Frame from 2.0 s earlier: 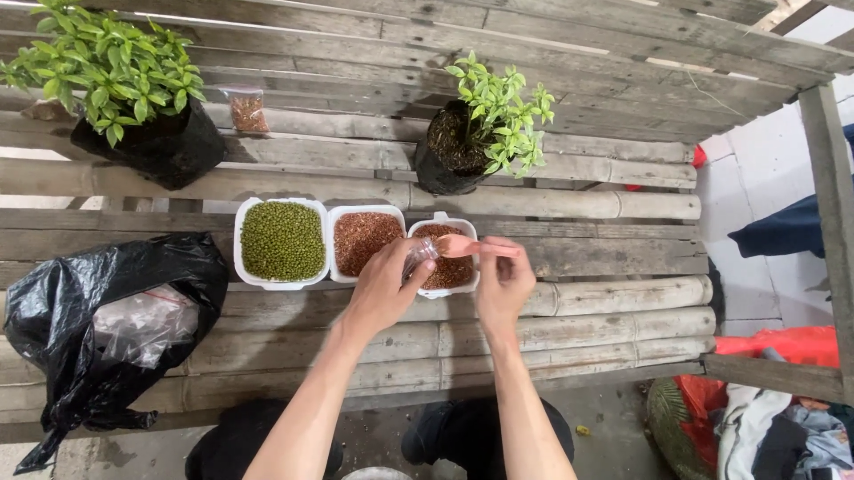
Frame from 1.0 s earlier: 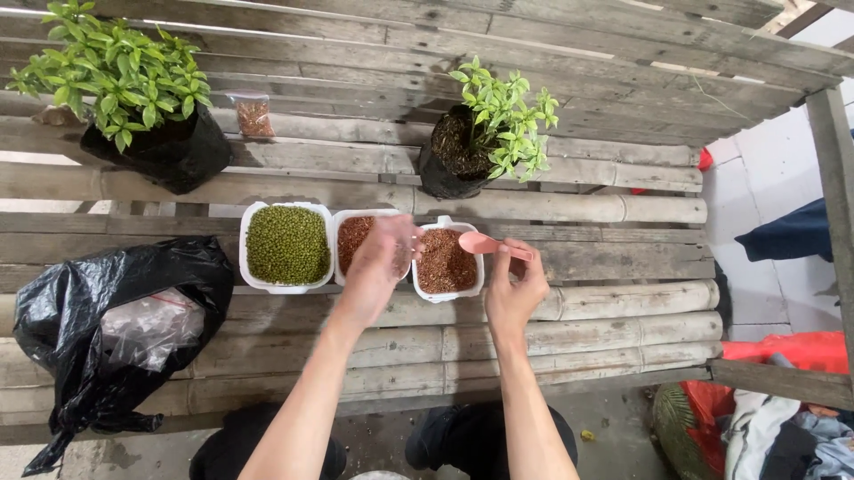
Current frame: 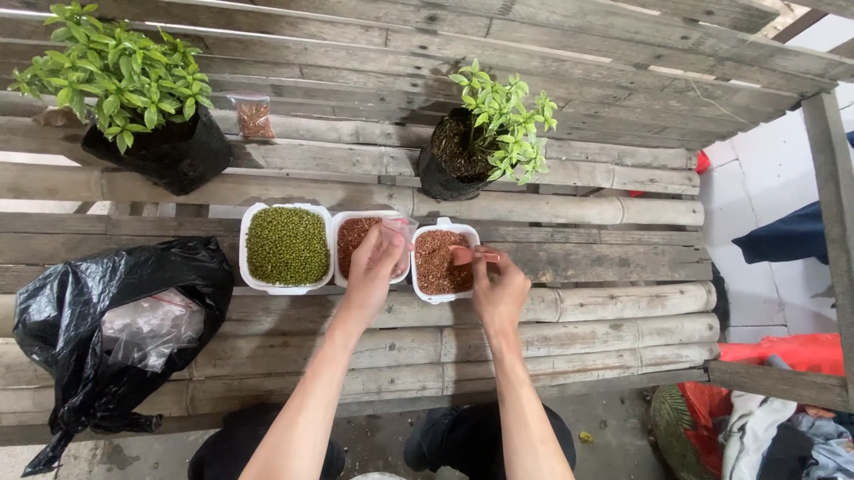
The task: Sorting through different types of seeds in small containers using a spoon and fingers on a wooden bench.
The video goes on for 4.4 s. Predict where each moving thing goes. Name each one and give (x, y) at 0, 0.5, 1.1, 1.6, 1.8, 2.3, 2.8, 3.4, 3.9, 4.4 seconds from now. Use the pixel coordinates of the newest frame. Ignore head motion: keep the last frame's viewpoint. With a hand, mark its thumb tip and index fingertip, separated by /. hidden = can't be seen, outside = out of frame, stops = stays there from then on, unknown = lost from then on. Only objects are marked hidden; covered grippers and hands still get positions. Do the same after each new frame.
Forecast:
small pink spoon: (474, 256) (480, 254) (452, 257) (457, 251) (481, 247) (466, 262) (487, 253) (458, 263) (494, 248) (470, 257)
small clear zip bag: (395, 243) (409, 249) (424, 260) (409, 251) (412, 250) (419, 252) (427, 256) (427, 261) (424, 253) (426, 252)
left hand: (400, 234)/(409, 230) (426, 248)/(419, 243) (444, 266)/(437, 256) (425, 248)/(422, 262) (424, 245)/(422, 261) (433, 259)/(430, 249) (442, 268)/(436, 254) (443, 261)/(441, 277) (435, 250)/(439, 257) (433, 255)/(440, 253)
right hand: (478, 257)/(476, 250) (495, 252)/(490, 250) (457, 257)/(449, 258) (467, 255)/(465, 248) (489, 247)/(485, 243) (470, 265)/(467, 261) (505, 248)/(497, 246) (460, 260)/(457, 256) (501, 247)/(499, 243) (476, 259)/(469, 256)

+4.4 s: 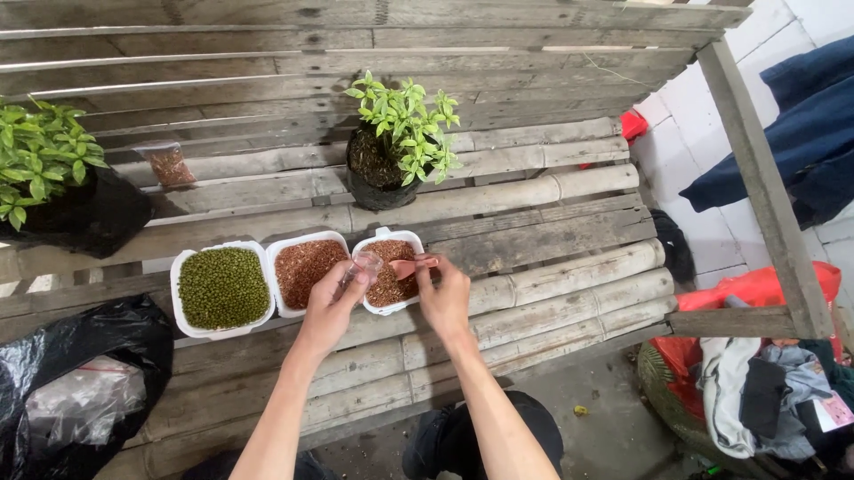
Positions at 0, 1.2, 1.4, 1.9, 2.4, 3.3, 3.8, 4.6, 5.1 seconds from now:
small pink spoon: (414, 265) (401, 255) (428, 243) (425, 247) (403, 263) (388, 274) (389, 285) (398, 279) (398, 285)
small clear zip bag: (360, 271) (359, 275) (353, 270) (335, 273) (333, 269) (336, 273) stops
left hand: (367, 272)/(376, 268) (373, 275)/(374, 270) (356, 267)/(367, 260) (329, 262)/(342, 243) (325, 260)/(343, 246) (328, 261)/(351, 256) (334, 261)/(355, 258) stops
right hand: (419, 266)/(413, 264) (415, 259)/(407, 252) (442, 245)/(437, 238) (430, 248)/(425, 244) (405, 263)/(395, 261) (399, 272)/(389, 269) (397, 288)/(385, 290) (404, 280)/(392, 272) (395, 284)/(390, 278)

